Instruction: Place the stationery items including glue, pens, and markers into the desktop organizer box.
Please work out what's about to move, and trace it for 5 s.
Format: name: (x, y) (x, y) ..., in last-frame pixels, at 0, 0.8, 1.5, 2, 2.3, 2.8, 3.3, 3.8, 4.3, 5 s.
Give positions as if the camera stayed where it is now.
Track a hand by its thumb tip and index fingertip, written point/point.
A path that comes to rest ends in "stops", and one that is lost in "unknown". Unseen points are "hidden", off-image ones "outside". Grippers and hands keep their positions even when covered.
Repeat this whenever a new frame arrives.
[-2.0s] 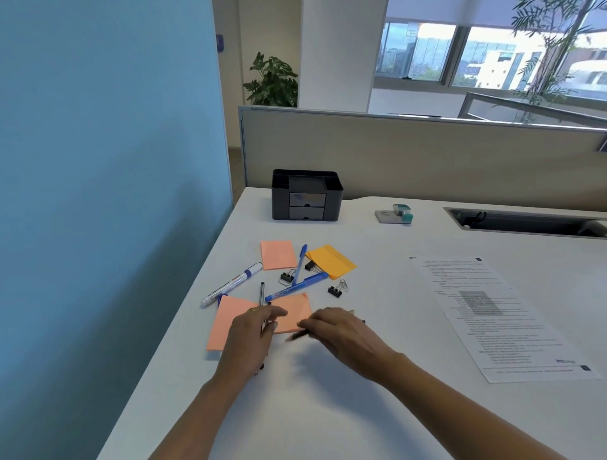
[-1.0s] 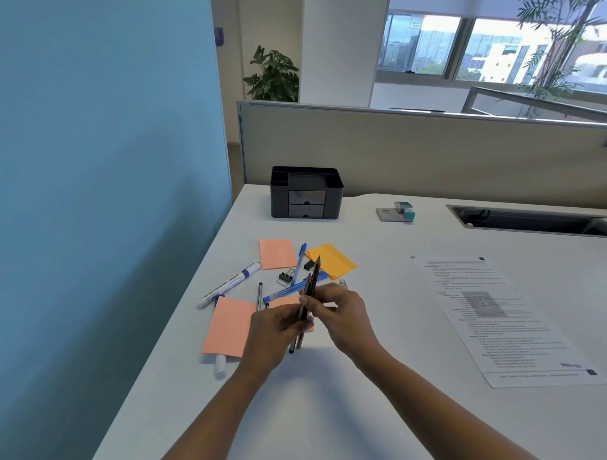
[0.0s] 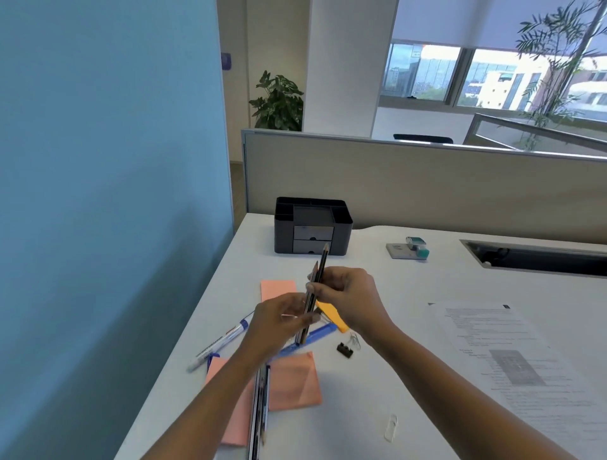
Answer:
bunch of black pencils: (313, 294) (308, 176) (278, 197) stops
bunch of striped pencils: (260, 408) (260, 408) (260, 408) (260, 408) (260, 408) (260, 408) (243, 449) (249, 458) outside (284, 454)
left hand: (316, 312)/(316, 301) (292, 240)/(282, 212) (288, 239)/(280, 211) (294, 244)/(279, 215) (295, 276)/(288, 257) (257, 346)/(261, 338) (266, 375)/(251, 371) (268, 385)/(249, 386) (267, 388)/(255, 390) (294, 365)/(290, 360)
right hand: (308, 283)/(308, 276) (306, 171)/(307, 167) (287, 199)/(291, 189) (293, 215)/(293, 207) (301, 261)/(301, 256) (295, 380)/(289, 377) (273, 412)/(255, 393) (286, 414)/(262, 408) (291, 424)/(281, 416) (287, 397)/(291, 390)

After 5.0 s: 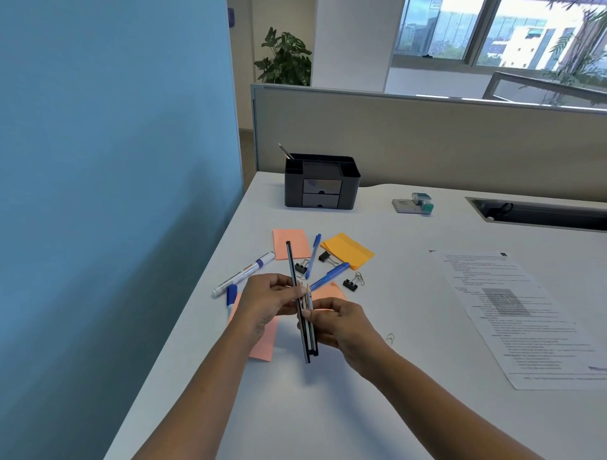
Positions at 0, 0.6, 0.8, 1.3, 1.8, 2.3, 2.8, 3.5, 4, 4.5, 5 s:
bunch of striped pencils: (303, 309) (310, 307) (310, 313) (314, 312) (305, 298) (301, 315) (293, 308) (303, 300) (306, 297) (307, 251) (311, 166)
left hand: (305, 289)/(302, 285) (302, 299)/(314, 293) (305, 307)/(312, 298) (295, 307)/(314, 282) (313, 295)/(321, 281) (312, 311)/(321, 298) (316, 291)/(325, 301) (312, 305)/(317, 294) (316, 307)/(318, 296) (318, 261)/(324, 256) (297, 162)/(298, 163)
right hand: (300, 313)/(303, 308) (310, 303)/(305, 305) (310, 308)/(305, 312) (311, 306)/(306, 308) (308, 304)/(300, 285) (306, 323)/(298, 313) (297, 324)/(291, 311) (301, 323)/(297, 310) (308, 324)/(301, 314) (313, 275)/(305, 268) (315, 182)/(313, 175)

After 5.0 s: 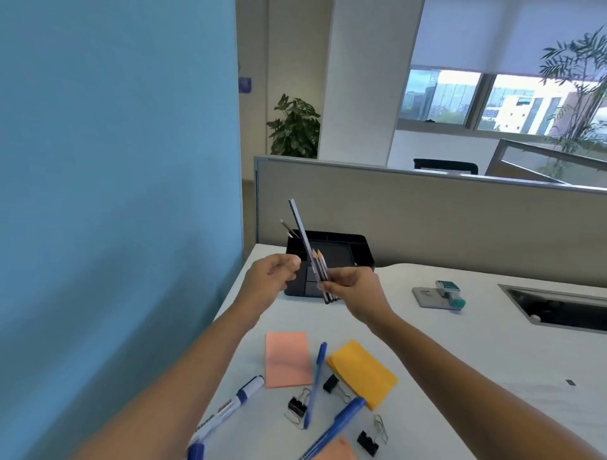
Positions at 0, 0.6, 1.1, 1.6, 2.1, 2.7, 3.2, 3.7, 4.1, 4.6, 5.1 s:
bunch of striped pencils: (316, 263) (309, 206) (298, 228) hidden hidden hidden hidden hidden hidden hidden hidden
thin blue pen: (316, 384) (316, 384) (316, 384) (316, 384) (316, 384) (316, 384) (319, 352) (327, 372) (294, 373) (293, 408) (307, 413)
thick blue pen: (332, 432) (332, 432) (332, 432) (332, 432) (332, 432) (332, 432) (334, 426) (338, 428) (342, 423) (333, 435) (318, 424)
left hand: (298, 259)/(299, 259) (301, 269)/(292, 246) (303, 270)/(295, 246) (301, 270)/(294, 247) (304, 272)/(293, 251) (309, 373)/(309, 374) (323, 375)/(317, 360) (307, 369)/(314, 360) (299, 375)/(298, 370) (299, 408)/(294, 399) (309, 420)/(309, 416)
right hand: (320, 283)/(318, 272) (310, 220)/(311, 213) (307, 240)/(313, 233) (311, 234)/(311, 233) (310, 248)/(307, 248) (321, 391)/(311, 389) (361, 416)/(349, 408) (357, 412)/(348, 397) (360, 419)/(358, 409) (334, 404)/(331, 386) (316, 418)/(306, 401)

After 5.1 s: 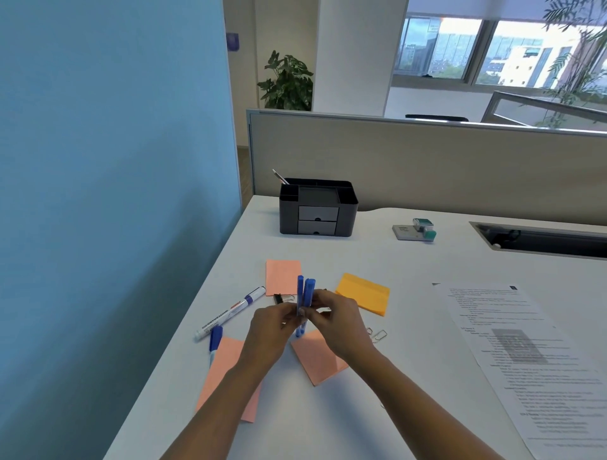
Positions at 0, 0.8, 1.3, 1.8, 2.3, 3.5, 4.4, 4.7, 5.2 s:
thin blue pen: (300, 305) (303, 246) (302, 174) (286, 190) (280, 189) stops
thick blue pen: (306, 305) (308, 247) (306, 175) (292, 184) (288, 190) stops
white marker with blue band: (230, 313) (230, 313) (230, 313) (230, 313) (230, 313) (240, 304) (209, 316) (200, 317) (203, 323)
white marker with blue cap: (214, 345) (214, 345) (214, 345) (214, 345) (214, 345) (214, 345) (207, 380) (217, 382) (258, 345)
pink sticky note pad with printed backing: (230, 377) (230, 377) hidden hidden hidden (237, 375) (281, 342) stops
left hand: (300, 308)/(301, 308) (303, 251)/(299, 252) (285, 222)/(281, 194) (283, 223)/(284, 195) (290, 224)/(288, 200) (236, 310)/(234, 299) (196, 333)/(207, 330) (192, 333)/(193, 322) (208, 342)/(202, 324)
right hand: (305, 302)/(298, 294) (301, 243)/(298, 241) (301, 170)/(301, 171) (288, 189)/(290, 188) (290, 202)/(292, 192) (252, 353)/(247, 338) (185, 445)/(177, 394) (213, 415)/(219, 402) (257, 370)/(254, 342)

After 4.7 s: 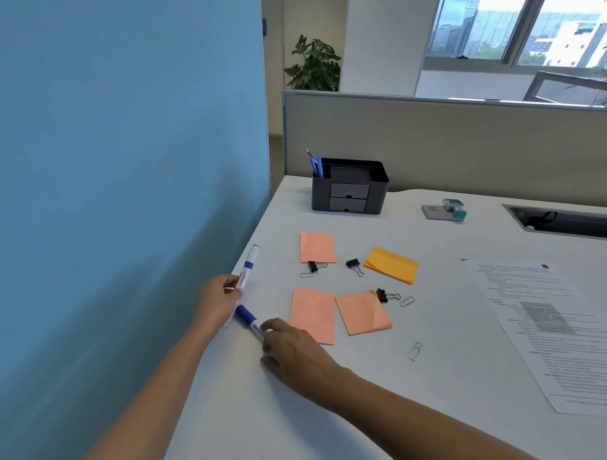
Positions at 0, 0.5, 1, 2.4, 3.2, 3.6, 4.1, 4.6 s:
white marker with blue band: (244, 277) (249, 280) (272, 286) (287, 284) (339, 175) (339, 142) (328, 155) (318, 156)
white marker with blue cap: (260, 332) (295, 304) (301, 293) (298, 292) (345, 181) (344, 147) (335, 155) (322, 165)
left hand: (239, 287)/(239, 279) (255, 294)/(249, 279) (278, 304)/(275, 289) (294, 312)/(298, 269) (316, 209)/(309, 193) (325, 199)/(316, 171) (323, 197)/(316, 171) (321, 195)/(316, 171)
right hand: (262, 351)/(265, 343) (297, 319)/(294, 297) (287, 298)/(291, 289) (286, 293)/(285, 288) (335, 176)/(338, 171) (336, 142)/(340, 141) (326, 157)/(328, 157) (321, 161)/(321, 158)

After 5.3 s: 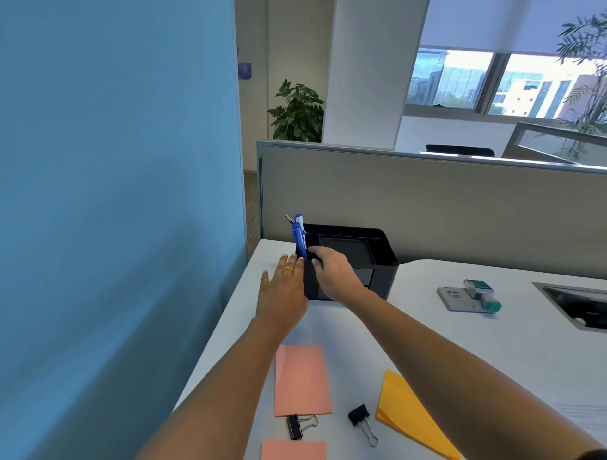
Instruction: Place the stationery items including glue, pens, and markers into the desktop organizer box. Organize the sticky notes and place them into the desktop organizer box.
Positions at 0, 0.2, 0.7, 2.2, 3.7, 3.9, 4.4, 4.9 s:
pink sticky note pad: (303, 379) (303, 379) (303, 379) (261, 384) outside outside outside outside
pink sticky note pad with printed backing: (293, 451) (293, 451) (293, 451) (290, 452) (316, 411) (325, 403) (332, 416) (324, 445)
left hand: (303, 283)/(300, 250) (302, 284)/(299, 251) (302, 337)/(296, 309) outside/(229, 452) outside outside outside outside
right hand: (315, 257)/(308, 246) (318, 271)/(311, 255) (335, 347)/(326, 334) outside outside outside outside outside

